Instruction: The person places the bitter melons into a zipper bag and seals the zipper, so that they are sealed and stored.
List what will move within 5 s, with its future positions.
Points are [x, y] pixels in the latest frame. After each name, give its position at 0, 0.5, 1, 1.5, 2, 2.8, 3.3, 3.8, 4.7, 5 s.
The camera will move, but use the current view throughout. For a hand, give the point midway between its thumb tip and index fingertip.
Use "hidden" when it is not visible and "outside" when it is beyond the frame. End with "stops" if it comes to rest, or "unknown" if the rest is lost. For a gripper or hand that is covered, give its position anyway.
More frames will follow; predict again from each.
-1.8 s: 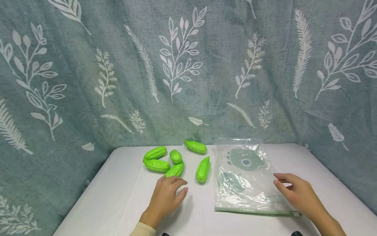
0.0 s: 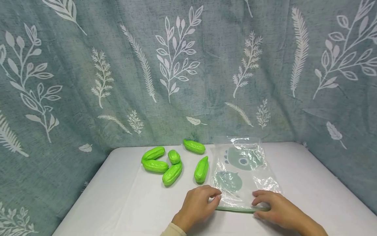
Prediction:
left hand: [223, 192] [230, 200] [238, 212] [239, 213] [237, 210] [235, 207] [236, 208] [233, 208] stops
right hand: [254, 207] [253, 202] [252, 196] [252, 192] [252, 190] [263, 197] [266, 195] [268, 196] [261, 189] [260, 189]

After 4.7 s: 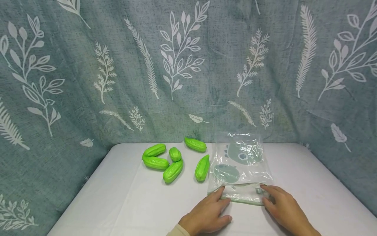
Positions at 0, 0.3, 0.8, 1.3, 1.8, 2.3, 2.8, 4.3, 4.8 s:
left hand: [233, 205] [234, 205] [234, 205] [236, 199] [237, 192] [237, 187] [236, 183] [235, 187] [237, 190]

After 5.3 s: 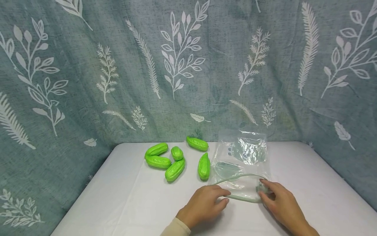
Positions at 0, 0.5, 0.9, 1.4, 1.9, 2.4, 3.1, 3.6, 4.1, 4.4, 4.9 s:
left hand: [232, 193] [219, 186] [212, 180] [205, 173] [204, 166] stops

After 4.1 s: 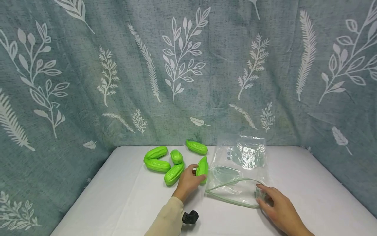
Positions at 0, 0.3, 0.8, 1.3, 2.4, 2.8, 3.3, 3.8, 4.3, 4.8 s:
green bitter melon: [202, 170] [202, 170] [201, 170] [200, 170] [201, 171] [201, 171] [204, 173] [207, 176] [208, 179] [214, 183]
left hand: [206, 169] [205, 169] [204, 168] [203, 169] [204, 171] [204, 171] [206, 174] [209, 177] [210, 179] [215, 183]

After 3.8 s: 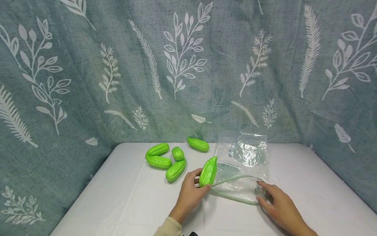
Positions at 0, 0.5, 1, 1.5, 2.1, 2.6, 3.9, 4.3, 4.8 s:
green bitter melon: [208, 173] [210, 176] [215, 180] [219, 184] [225, 188] [227, 192] [225, 194] [226, 195] [230, 194]
left hand: [210, 174] [212, 176] [216, 180] [218, 182] [223, 187] [226, 191] [227, 194] [228, 194] [231, 195]

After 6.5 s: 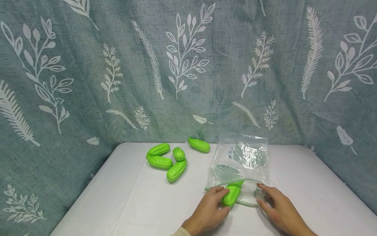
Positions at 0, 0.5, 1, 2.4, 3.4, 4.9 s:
green bitter melon: [232, 194] [232, 194] [233, 193] [238, 190] [236, 187] [235, 183]
left hand: [232, 196] [233, 197] [233, 199] [243, 196] stops

